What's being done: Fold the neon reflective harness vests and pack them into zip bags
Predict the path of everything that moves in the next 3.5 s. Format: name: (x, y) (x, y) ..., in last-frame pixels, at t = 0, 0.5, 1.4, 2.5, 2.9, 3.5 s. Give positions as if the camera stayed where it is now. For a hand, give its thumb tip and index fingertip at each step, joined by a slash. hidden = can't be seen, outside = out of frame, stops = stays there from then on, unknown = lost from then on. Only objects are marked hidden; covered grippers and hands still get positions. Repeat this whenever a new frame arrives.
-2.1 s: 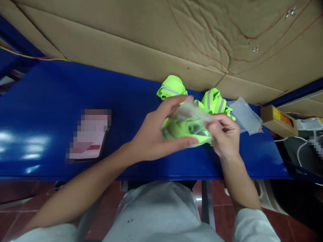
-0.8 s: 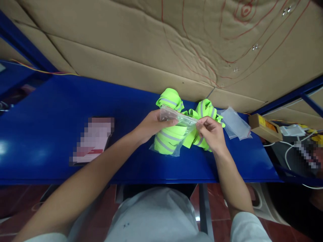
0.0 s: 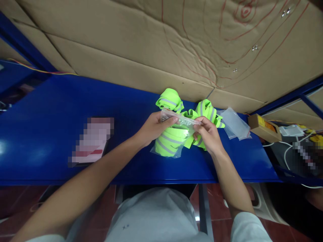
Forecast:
zip bag with folded neon vest: (172, 136) (173, 138) (175, 147) (177, 158) (178, 163) (176, 165)
left hand: (180, 118)/(179, 121) (182, 121)/(182, 122) (185, 127)/(186, 128) (192, 149)/(187, 121) (195, 156)/(192, 125) (195, 160)/(197, 135)
right hand: (193, 123)/(196, 127) (191, 124)/(192, 127) (188, 128)/(189, 129) (185, 134)/(186, 136) (186, 138)/(188, 139) (181, 137)/(182, 137)

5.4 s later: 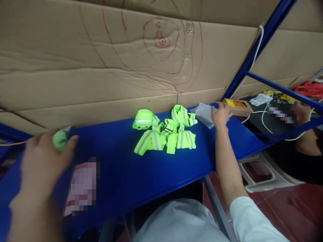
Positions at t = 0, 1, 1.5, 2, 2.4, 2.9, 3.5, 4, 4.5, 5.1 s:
neon reflective harness vest with black buckle: (154, 139) (147, 138) (157, 152) (165, 151) (175, 146) (159, 155) (148, 163) (147, 159) (146, 159) (151, 157)
right hand: (213, 109)/(218, 105) (154, 152)/(151, 129) (161, 133)/(156, 132) (166, 138)/(164, 121) (192, 108)/(190, 113) (180, 117)/(182, 118) (163, 148)/(164, 147) (163, 137)/(161, 128) (160, 140)/(164, 135) (173, 126)/(176, 125)

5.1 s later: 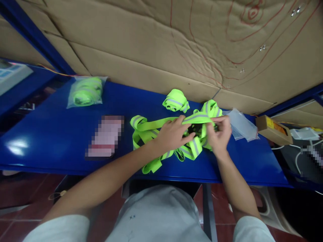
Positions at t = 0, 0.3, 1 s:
neon reflective harness vest with black buckle: (167, 139) (171, 139) (178, 142)
left hand: (193, 135)/(188, 130) (193, 129)/(195, 122) (189, 134)/(187, 129)
right hand: (210, 121)/(213, 121) (220, 114)/(224, 111) (224, 122)/(220, 120)

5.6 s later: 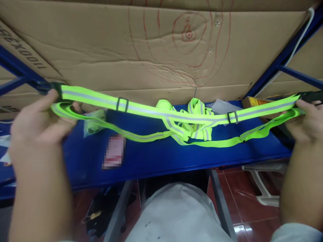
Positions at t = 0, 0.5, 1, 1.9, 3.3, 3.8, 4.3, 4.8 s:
neon reflective harness vest with black buckle: (177, 124) (181, 131) (191, 143) (180, 134) hidden hidden (183, 160) (176, 151)

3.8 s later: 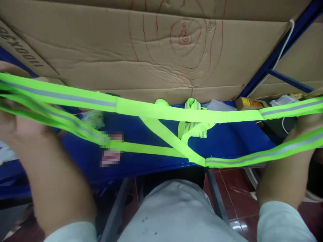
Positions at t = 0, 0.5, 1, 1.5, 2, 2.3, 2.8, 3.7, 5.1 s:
neon reflective harness vest with black buckle: hidden (180, 152) (173, 146) (171, 148) (174, 150) (174, 149) (173, 149) (169, 132) (171, 139)

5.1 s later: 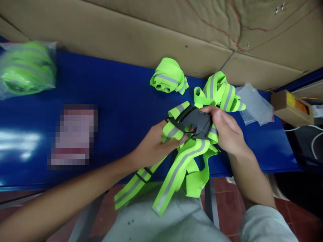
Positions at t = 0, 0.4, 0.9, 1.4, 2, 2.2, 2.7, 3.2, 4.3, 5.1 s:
neon reflective harness vest with black buckle: (184, 148) (182, 149) (183, 147) (181, 149) (181, 150) (181, 149) (182, 150) (191, 149) (200, 190) (154, 167)
left hand: (188, 137)/(188, 128) (188, 136)/(186, 134) (187, 135)/(184, 131) (185, 135)/(184, 130) (183, 136)/(180, 138) (183, 135)/(180, 137) (186, 135)/(180, 137) (199, 174)/(205, 124) outside/(197, 222) (169, 168)/(168, 163)
right hand: (213, 110)/(194, 114) (214, 111)/(195, 116) (211, 111)/(196, 114) (204, 118)/(193, 117) (201, 116)/(190, 120) (201, 116)/(190, 119) (219, 114)/(191, 117) (218, 123)/(210, 105) (237, 144)/(234, 136) (160, 126)/(158, 128)

